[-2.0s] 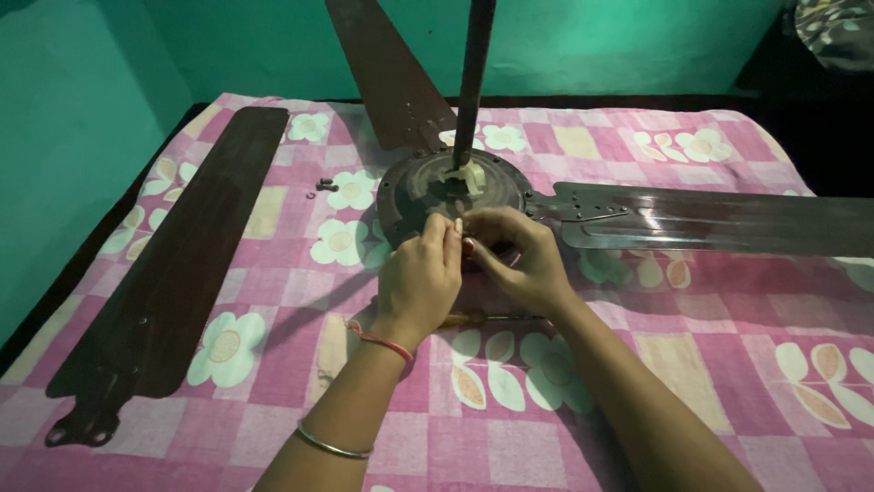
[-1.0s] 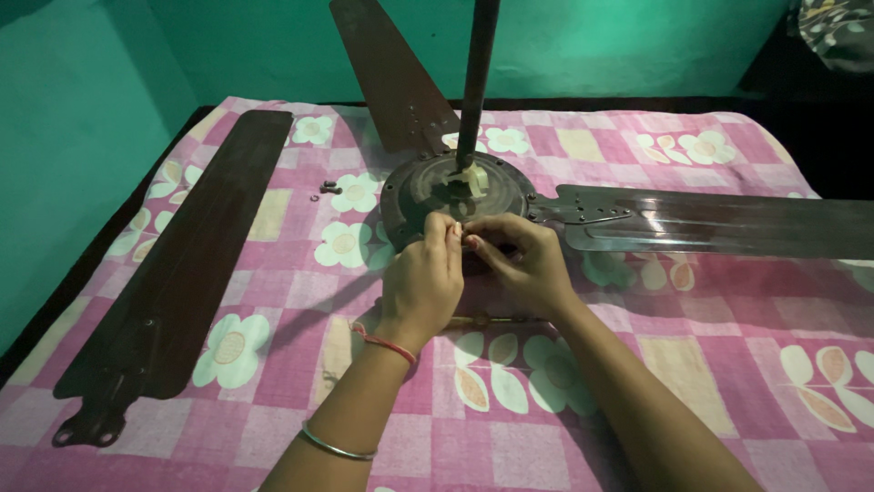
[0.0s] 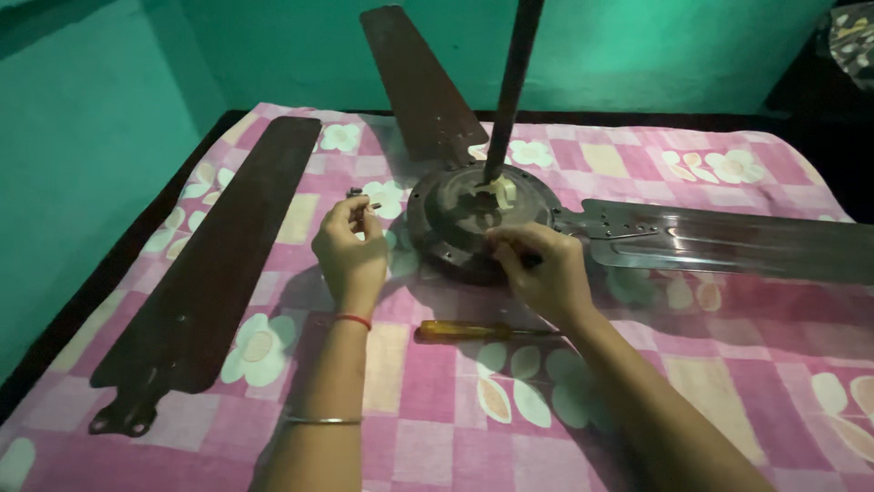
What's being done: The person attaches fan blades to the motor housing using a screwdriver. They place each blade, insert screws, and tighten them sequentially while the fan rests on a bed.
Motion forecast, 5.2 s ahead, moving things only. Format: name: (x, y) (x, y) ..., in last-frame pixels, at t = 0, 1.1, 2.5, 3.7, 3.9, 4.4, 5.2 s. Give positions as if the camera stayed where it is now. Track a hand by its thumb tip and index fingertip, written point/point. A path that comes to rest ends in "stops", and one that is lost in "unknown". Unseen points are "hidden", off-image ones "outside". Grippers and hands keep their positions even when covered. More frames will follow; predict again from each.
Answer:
small metal screw: (373, 206) (306, 216) (325, 216) stops
left hand: (367, 209)/(364, 198) (310, 219)/(311, 211) (325, 218)/(327, 211) (444, 243)/(418, 244) (454, 234)/(429, 246) (480, 267)/(421, 204) (466, 272)/(417, 198)
right hand: (499, 246)/(492, 231) (359, 207)/(351, 203) (349, 227)/(348, 218) (536, 268)/(532, 229) (534, 275)/(530, 219) (540, 257)/(533, 235) (545, 263)/(536, 228)

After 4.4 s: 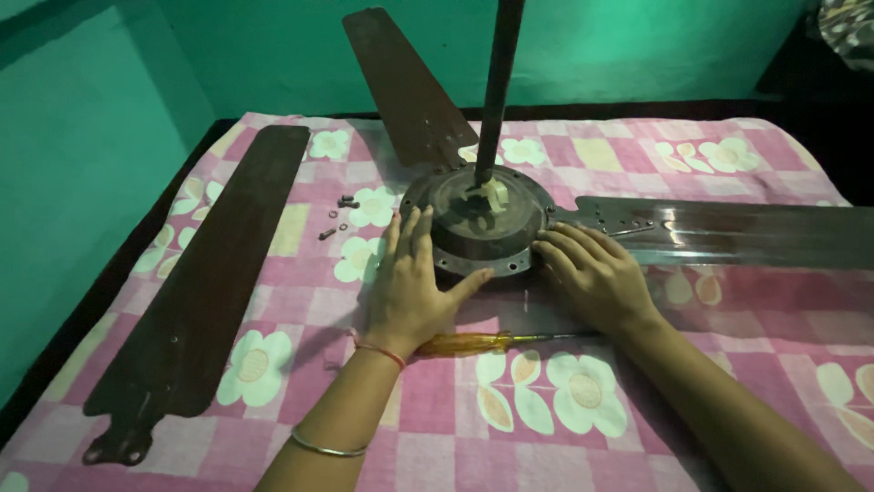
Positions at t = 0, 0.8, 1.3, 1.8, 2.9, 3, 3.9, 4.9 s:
yellow-handled screwdriver: (505, 340) (505, 340) (505, 340) (484, 338) (475, 210) (492, 187) (575, 145) (574, 150)
left hand: (486, 276)/(423, 213) (471, 281)/(418, 206) (474, 281)/(420, 206) (449, 258)/(432, 249) (459, 182)/(401, 112) (484, 153)/(435, 80) (601, 132)/(609, 34) (606, 138)/(606, 42)
right hand: (546, 262)/(538, 241) (552, 268)/(541, 234) (572, 264)/(549, 231) (500, 359)/(489, 337) (533, 297)/(563, 203) (533, 292)/(558, 201) (556, 264)/(546, 224) (559, 256)/(551, 237)

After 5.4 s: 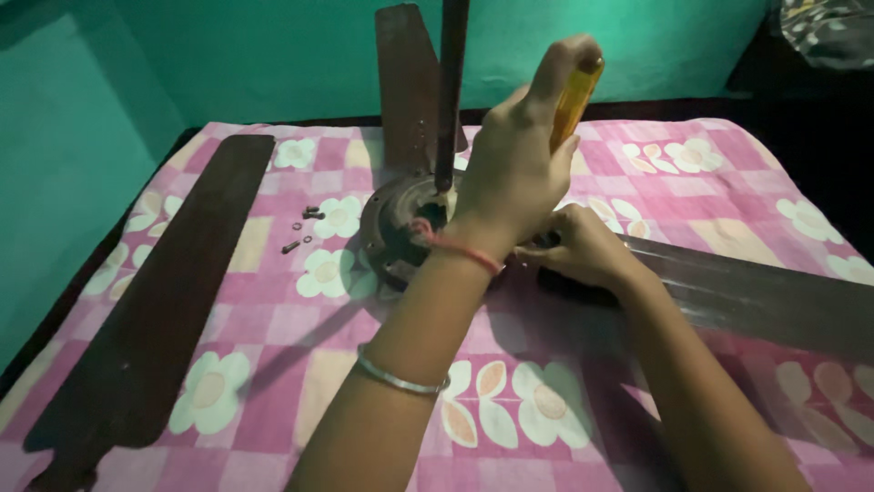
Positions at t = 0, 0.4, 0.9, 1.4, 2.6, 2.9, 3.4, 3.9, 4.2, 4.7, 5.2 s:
yellow-handled screwdriver: (556, 141) (567, 131) (526, 136) (539, 138) (549, 139) (539, 138) (558, 139) (555, 135) (563, 135) (556, 131) (563, 126)
left hand: (584, 127)/(587, 52) (590, 126)/(610, 42) (561, 122)/(550, 39) (570, 127)/(576, 37) (560, 116)/(583, 37) (574, 124)/(562, 41) (590, 110)/(601, 34) (585, 119)/(593, 33) (584, 116)/(604, 34) (576, 111)/(585, 31) (576, 118)/(594, 29)

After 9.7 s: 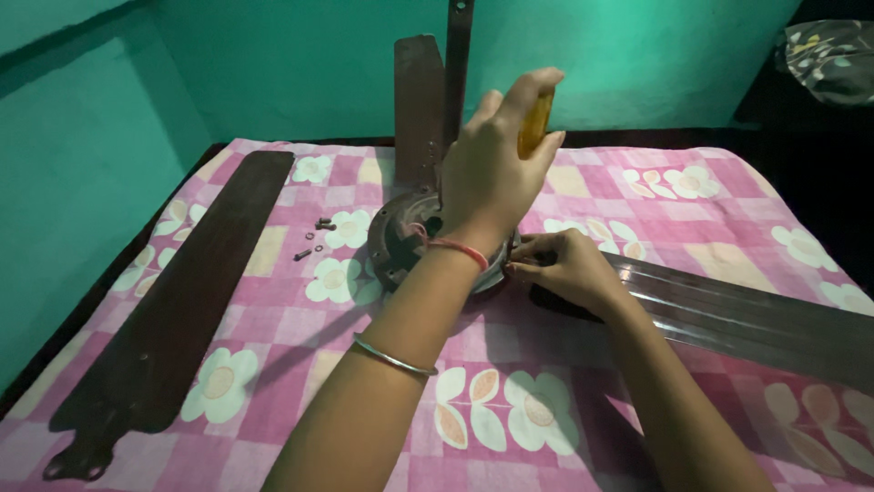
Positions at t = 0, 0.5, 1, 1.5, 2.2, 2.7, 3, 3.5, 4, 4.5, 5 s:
yellow-handled screwdriver: (526, 153) (534, 154) (536, 149) (550, 155) (540, 156) (527, 159) stops
left hand: (562, 134)/(556, 71) (565, 138)/(566, 71) (556, 132)/(561, 64) (573, 133)/(589, 66) (573, 143)/(575, 72) (551, 137)/(563, 63) (569, 143)/(567, 66) (562, 138)/(565, 63) (558, 135)/(563, 62) (551, 128)/(547, 58) (552, 132)/(558, 61)
right hand: (514, 271)/(512, 256) (516, 269)/(513, 255) (515, 270)/(511, 256) (516, 272)/(512, 256) (515, 272)/(511, 255) (513, 271)/(510, 244) (513, 270)/(507, 254) (516, 279)/(524, 235) (523, 282)/(531, 244) stops

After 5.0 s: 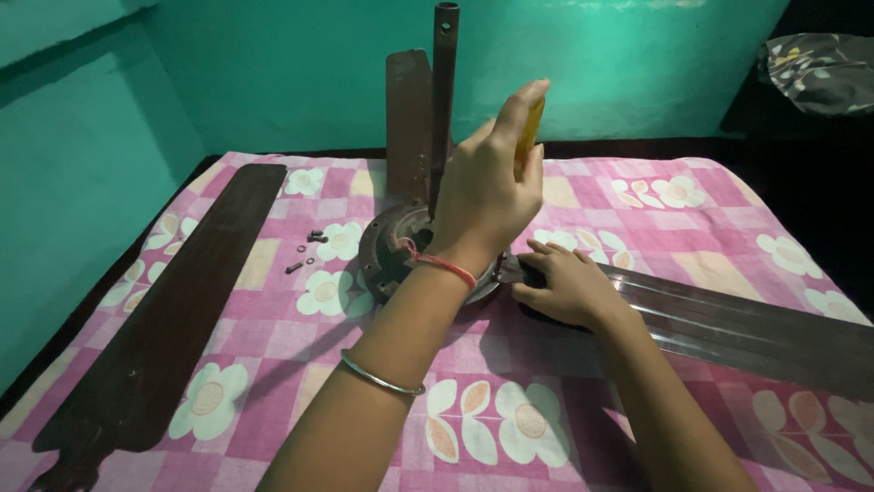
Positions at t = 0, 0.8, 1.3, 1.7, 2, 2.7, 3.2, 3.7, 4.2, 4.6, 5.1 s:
yellow-handled screwdriver: (520, 169) (527, 174) (529, 166) (530, 164) (544, 162) (546, 164) (534, 163) (532, 163) (538, 164) (532, 174) (533, 172)
left hand: (541, 146)/(545, 79) (555, 155)/(548, 93) (546, 156)/(539, 91) (549, 158)/(550, 86) (560, 150)/(571, 82) (566, 151)/(565, 83) (545, 147)/(545, 81) (552, 150)/(546, 77) (554, 151)/(552, 76) (577, 167)/(548, 82) (551, 152)/(548, 78)

